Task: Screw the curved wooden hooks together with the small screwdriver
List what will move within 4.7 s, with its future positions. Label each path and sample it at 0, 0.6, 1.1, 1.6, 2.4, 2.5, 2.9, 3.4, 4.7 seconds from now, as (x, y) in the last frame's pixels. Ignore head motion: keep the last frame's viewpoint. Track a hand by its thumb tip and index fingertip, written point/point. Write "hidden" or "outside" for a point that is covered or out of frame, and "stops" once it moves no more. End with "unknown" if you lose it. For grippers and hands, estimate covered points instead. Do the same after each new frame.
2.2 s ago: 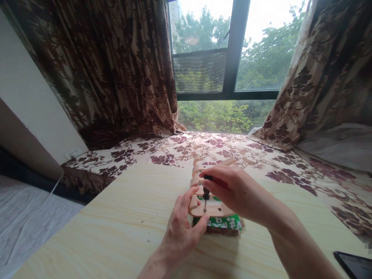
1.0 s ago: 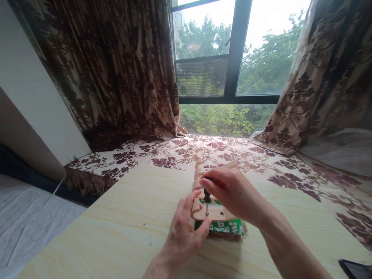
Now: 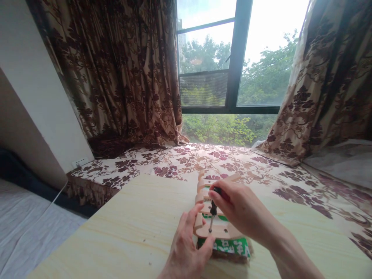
small black and red screwdriver: (214, 208) (214, 210) (214, 211) (216, 214) (214, 213) (214, 212) (212, 212) (215, 212) (218, 220)
right hand: (211, 194)/(214, 203) (210, 195)/(215, 204) (209, 202)/(214, 209) (213, 205)/(213, 213) (211, 206)/(217, 217) (211, 202)/(219, 212) (210, 214)/(207, 221) (212, 202)/(215, 209) (220, 218)/(225, 223)

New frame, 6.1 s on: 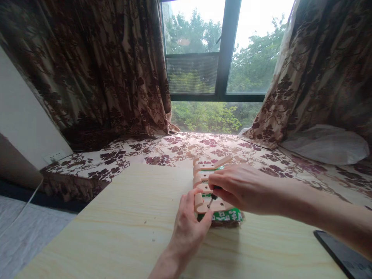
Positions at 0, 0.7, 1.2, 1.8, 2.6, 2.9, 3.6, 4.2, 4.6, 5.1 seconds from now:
small black and red screwdriver: (214, 196) (211, 192) (211, 188) (211, 189) (211, 189) (210, 190) (207, 187) (207, 187) (207, 186) (209, 188)
right hand: (215, 190)/(220, 195) (209, 183)/(215, 188) (206, 176)/(209, 180) (206, 183)/(212, 187) (206, 178)/(214, 185) (205, 180)/(208, 185) (204, 187)/(208, 195) (204, 185)/(206, 189) (203, 184)/(207, 190) (206, 181)/(213, 185)

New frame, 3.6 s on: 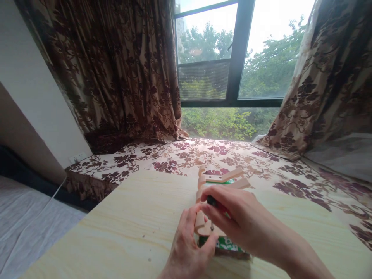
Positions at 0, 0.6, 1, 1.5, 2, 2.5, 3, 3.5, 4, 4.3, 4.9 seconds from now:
right hand: (207, 206)/(212, 215) (207, 202)/(210, 208) (207, 201)/(212, 209) (211, 197)/(219, 203) (209, 199)/(213, 205) (210, 193)/(219, 203) (211, 192)/(215, 200) (211, 203)/(215, 212) (212, 196)/(217, 204) (210, 201)/(214, 210) (209, 201)/(214, 207)

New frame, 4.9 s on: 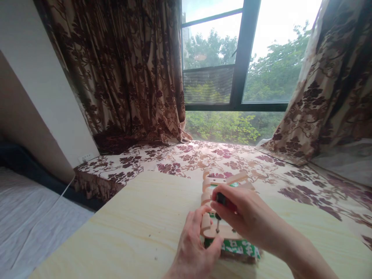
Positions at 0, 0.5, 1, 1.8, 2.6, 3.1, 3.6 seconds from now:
right hand: (214, 202)/(219, 209) (215, 199)/(216, 202) (216, 200)/(217, 207) (218, 197)/(225, 205) (215, 206)/(220, 215) (215, 199)/(219, 206) (215, 207)/(222, 213)

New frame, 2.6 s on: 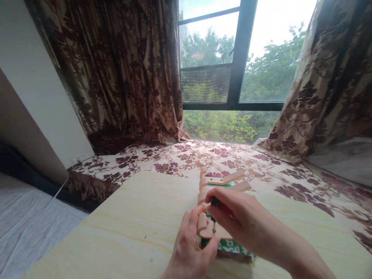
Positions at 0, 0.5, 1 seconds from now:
right hand: (211, 205)/(217, 215) (212, 198)/(215, 205) (212, 206)/(218, 213)

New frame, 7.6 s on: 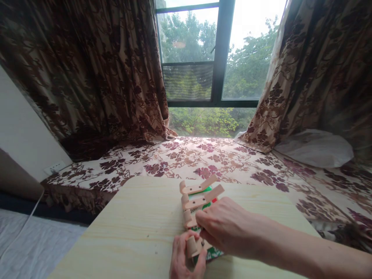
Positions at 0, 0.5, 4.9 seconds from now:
right hand: (205, 229)/(210, 233) (205, 227)/(209, 232) (197, 240)/(200, 244)

